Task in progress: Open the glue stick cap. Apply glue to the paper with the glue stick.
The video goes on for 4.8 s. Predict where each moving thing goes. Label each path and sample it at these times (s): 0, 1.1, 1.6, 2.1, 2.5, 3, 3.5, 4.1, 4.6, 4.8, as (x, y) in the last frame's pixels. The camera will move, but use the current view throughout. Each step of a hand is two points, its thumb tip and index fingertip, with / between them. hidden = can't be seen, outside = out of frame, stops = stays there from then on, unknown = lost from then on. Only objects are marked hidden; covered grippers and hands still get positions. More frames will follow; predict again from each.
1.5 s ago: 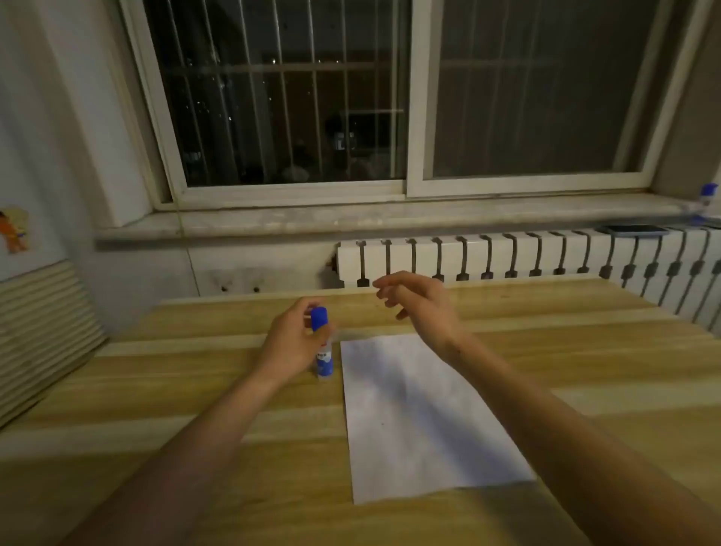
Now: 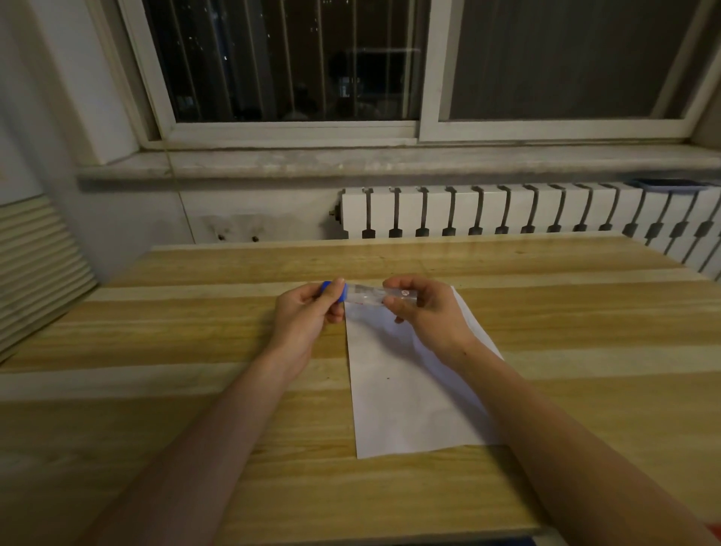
clear glue stick: (379, 296) (397, 292) (399, 296) (395, 297) (386, 292) (388, 293) (407, 280) (396, 264) (373, 261) (370, 268)
blue glue stick cap: (333, 292) (321, 295) (324, 310) stops
left hand: (340, 282)/(342, 291) (332, 303)/(317, 283) (336, 320)/(326, 302) (347, 300)/(332, 276) (387, 316)/(380, 311) (381, 322)/(374, 303) (366, 307)/(353, 280) (353, 325)/(351, 313) (357, 333)/(352, 312) (357, 332)/(351, 312)
right hand: (385, 298)/(385, 285) (403, 292)/(412, 263) (404, 288)/(409, 267) (402, 289)/(405, 269) (397, 287)/(393, 271) (370, 304)/(368, 300) (390, 287)/(391, 284) (381, 266)/(386, 265) (358, 269)/(366, 265) (355, 278)/(363, 273)

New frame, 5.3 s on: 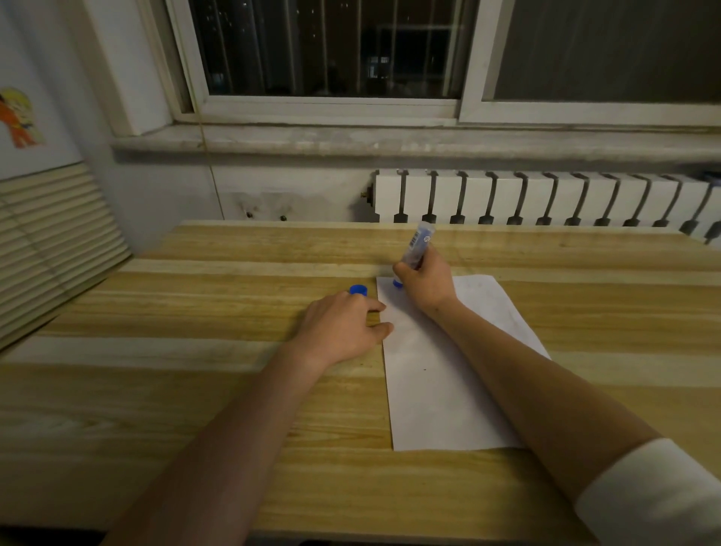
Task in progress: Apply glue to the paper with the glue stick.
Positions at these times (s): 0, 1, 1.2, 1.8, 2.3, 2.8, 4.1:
clear glue stick: (413, 254) (448, 255) (459, 258) (485, 258) (503, 258) (503, 257) (411, 268)
right hand: (396, 264)/(404, 258) (431, 264)/(440, 260) (443, 264)/(453, 261) (467, 262)/(477, 262) (485, 263)/(491, 268) (485, 261)/(493, 268) (396, 274)/(403, 272)

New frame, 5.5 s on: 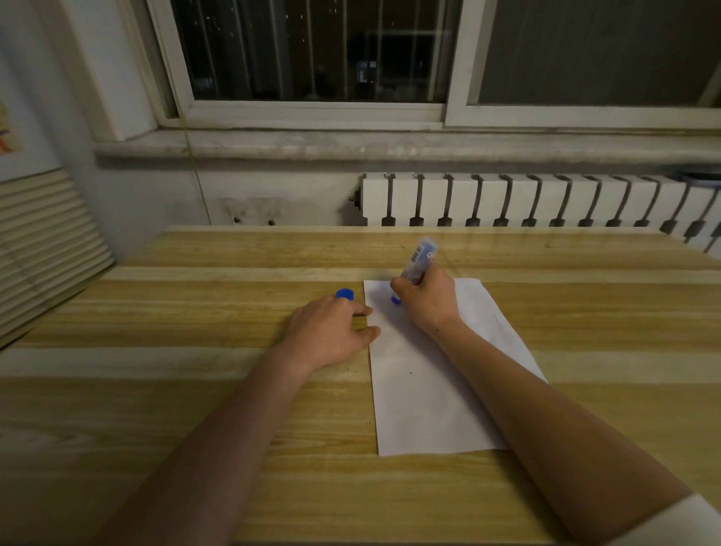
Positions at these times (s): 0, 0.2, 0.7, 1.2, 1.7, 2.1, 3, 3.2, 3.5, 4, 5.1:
clear glue stick: (413, 271) (419, 270) (433, 271) (444, 271) (459, 271) (471, 270) (491, 269) (493, 268) (493, 267) (468, 268) (394, 286)
right hand: (395, 280)/(405, 277) (398, 278)/(410, 275) (413, 280)/(422, 283) (424, 281)/(433, 282) (435, 278)/(448, 282) (447, 277)/(461, 283) (466, 273)/(481, 279) (467, 273)/(485, 278) (468, 273)/(486, 276) (445, 274)/(452, 280) (378, 298)/(389, 291)

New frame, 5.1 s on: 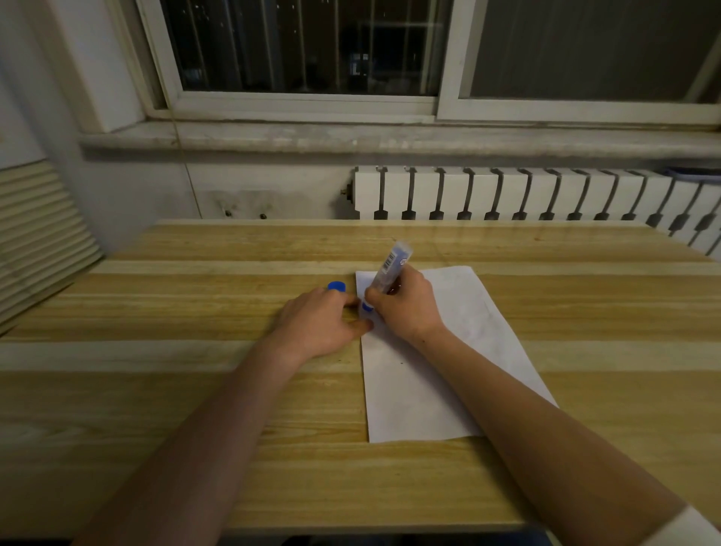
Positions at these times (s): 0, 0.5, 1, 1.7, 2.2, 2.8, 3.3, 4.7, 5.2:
clear glue stick: (385, 278) (395, 276) (412, 275) (437, 276) (455, 274) (476, 274) (493, 273) (405, 281) (387, 290)
right hand: (369, 290)/(380, 284) (377, 292)/(389, 287) (390, 288)/(404, 284) (417, 285)/(429, 287) (435, 284)/(445, 289) (456, 278)/(466, 282) (470, 276)/(483, 278) (386, 296)/(397, 285) (367, 307)/(378, 294)

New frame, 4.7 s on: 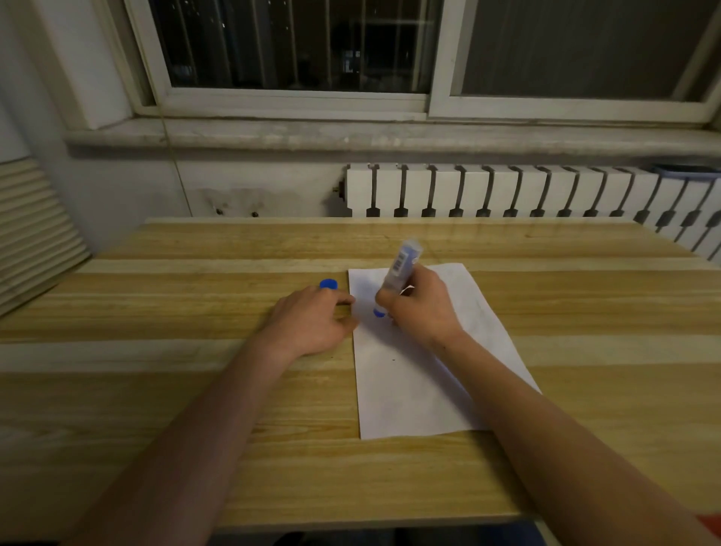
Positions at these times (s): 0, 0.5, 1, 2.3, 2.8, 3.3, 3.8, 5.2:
clear glue stick: (397, 278) (378, 287) (387, 286) (428, 283) (447, 282) (465, 282) (483, 282) (432, 284)
right hand: (378, 293)/(388, 281) (359, 304)/(369, 291) (369, 307)/(380, 300) (405, 297)/(418, 286) (426, 295)/(437, 295) (443, 295)/(457, 300) (460, 294)/(470, 296) (409, 298)/(418, 292)

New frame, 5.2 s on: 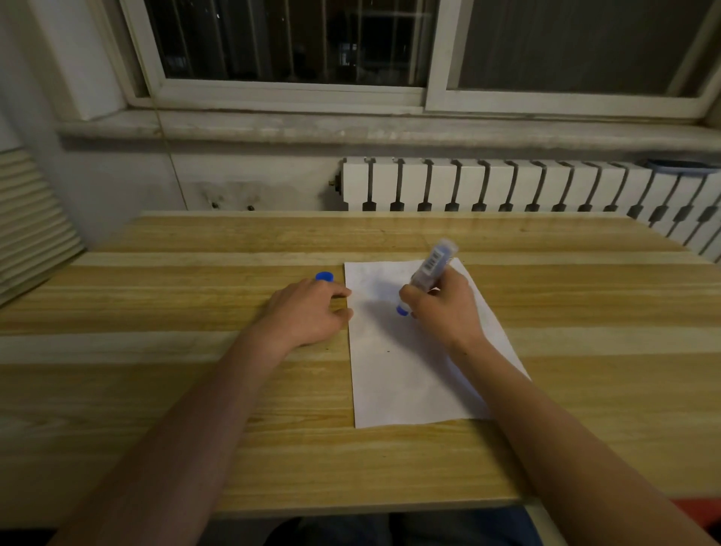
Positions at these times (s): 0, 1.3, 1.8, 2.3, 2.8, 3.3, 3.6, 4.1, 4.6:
clear glue stick: (427, 276) (388, 293) (406, 291) (433, 288) (455, 288) (467, 287) (475, 286) (491, 286) (495, 281)
right hand: (405, 291)/(413, 285) (364, 310)/(378, 299) (385, 308)/(396, 302) (411, 305)/(422, 301) (434, 304)/(447, 308) (445, 303)/(461, 314) (452, 302)/(465, 310) (472, 298)/(480, 307) (471, 294)/(480, 305)

